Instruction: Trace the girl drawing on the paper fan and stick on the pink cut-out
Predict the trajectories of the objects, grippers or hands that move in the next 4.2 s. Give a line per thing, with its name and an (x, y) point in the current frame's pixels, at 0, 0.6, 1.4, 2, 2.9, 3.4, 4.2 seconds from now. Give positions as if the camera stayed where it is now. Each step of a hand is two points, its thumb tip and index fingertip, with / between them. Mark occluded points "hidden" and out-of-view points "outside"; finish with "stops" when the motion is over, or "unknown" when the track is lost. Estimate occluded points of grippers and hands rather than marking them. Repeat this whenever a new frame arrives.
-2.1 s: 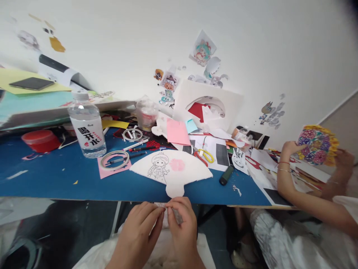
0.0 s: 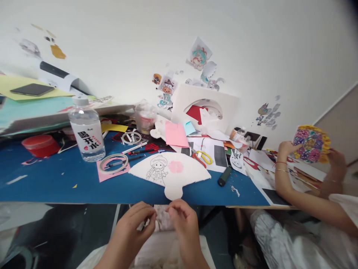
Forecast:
small strip of white tape: (167, 208) (168, 203) (170, 196) (169, 202) hidden hidden hidden
left hand: (154, 213)/(155, 219) (154, 191)/(159, 179) (168, 207)/(171, 197) (168, 203)/(167, 210) (176, 171)/(177, 169) (176, 164)/(177, 169) (178, 166)/(178, 169)
right hand: (170, 209)/(167, 214) (178, 206)/(173, 211) (173, 214)/(172, 196) (176, 206)/(170, 206) (189, 166)/(189, 169) (182, 167)/(182, 168) (184, 167)/(183, 169)

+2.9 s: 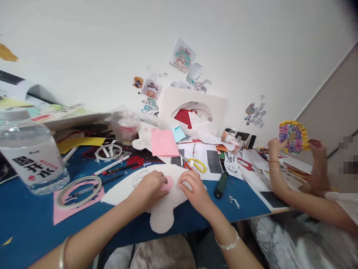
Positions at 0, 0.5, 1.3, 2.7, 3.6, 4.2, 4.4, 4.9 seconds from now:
left hand: (166, 190)/(166, 186) (165, 181)/(167, 186) (168, 183)/(167, 187) (164, 183)/(163, 186) (164, 183)/(163, 187) (166, 184)/(164, 186) (166, 184)/(164, 187) (160, 194)/(167, 192)
right hand: (180, 184)/(180, 188) (172, 184)/(173, 186) (174, 183)/(173, 186) (168, 181)/(168, 183) (168, 182)/(170, 183) (167, 182)/(169, 183) (167, 184)/(169, 183) (171, 192)/(168, 191)

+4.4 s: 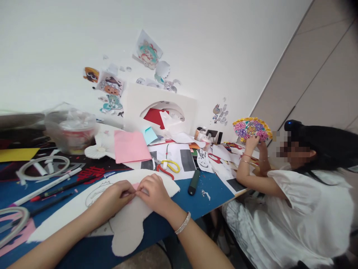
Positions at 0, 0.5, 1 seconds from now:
left hand: (133, 195)/(131, 199) (126, 208)/(136, 204) (126, 212)/(133, 208)
right hand: (135, 195)/(138, 193) (140, 203)/(136, 202) (146, 206)/(139, 200)

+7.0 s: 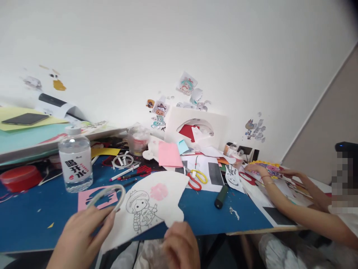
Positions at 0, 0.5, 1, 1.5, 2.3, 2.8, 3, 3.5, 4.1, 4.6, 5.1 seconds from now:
large thin white tape roll: (106, 202) (112, 176) (113, 173) stops
left hand: (120, 218)/(118, 209) (117, 173)/(123, 173) (156, 193)/(152, 195) (153, 194)/(154, 196) (155, 190)/(154, 193) (155, 185)/(152, 190) (156, 186)/(153, 190) (156, 186)/(154, 188) (157, 186)/(156, 188) stops
right hand: (169, 241)/(164, 246) (161, 195)/(157, 189) (159, 192)/(155, 188) (160, 189)/(161, 190) (158, 190)/(158, 192) (161, 186)/(157, 182) (161, 183)/(160, 185) (156, 188)/(157, 188) (162, 185)/(160, 187) stops

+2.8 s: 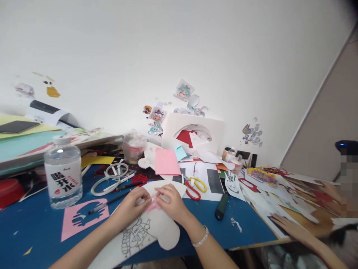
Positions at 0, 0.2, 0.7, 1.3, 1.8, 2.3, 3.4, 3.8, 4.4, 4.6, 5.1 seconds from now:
left hand: (151, 197)/(148, 203) (152, 199)/(149, 204) (152, 199)/(150, 201) (153, 198)/(152, 200) (155, 195)/(152, 201) (154, 195)/(151, 203) (154, 196)/(151, 205) (153, 197)/(152, 203) (153, 195)/(149, 200) (157, 203)/(158, 205) (155, 198)/(156, 202)

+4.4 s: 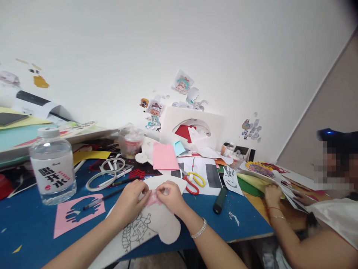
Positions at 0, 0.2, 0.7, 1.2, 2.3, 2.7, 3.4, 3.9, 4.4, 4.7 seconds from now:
left hand: (150, 191)/(146, 196) (154, 199)/(155, 201) (153, 194)/(154, 197) (152, 194)/(150, 199) (123, 172)/(128, 174) (143, 176)/(147, 178) (146, 180)/(145, 184) (147, 179)/(147, 182) (147, 178)/(148, 176) (146, 178)/(148, 177)
right hand: (158, 192)/(155, 194) (158, 192)/(156, 193) (157, 192)/(153, 193) (155, 193)/(152, 195) (158, 189)/(152, 189) (152, 184)/(145, 185) (153, 184)/(145, 182) (153, 185)/(145, 178) (153, 183)/(148, 175) (150, 185)/(143, 184)

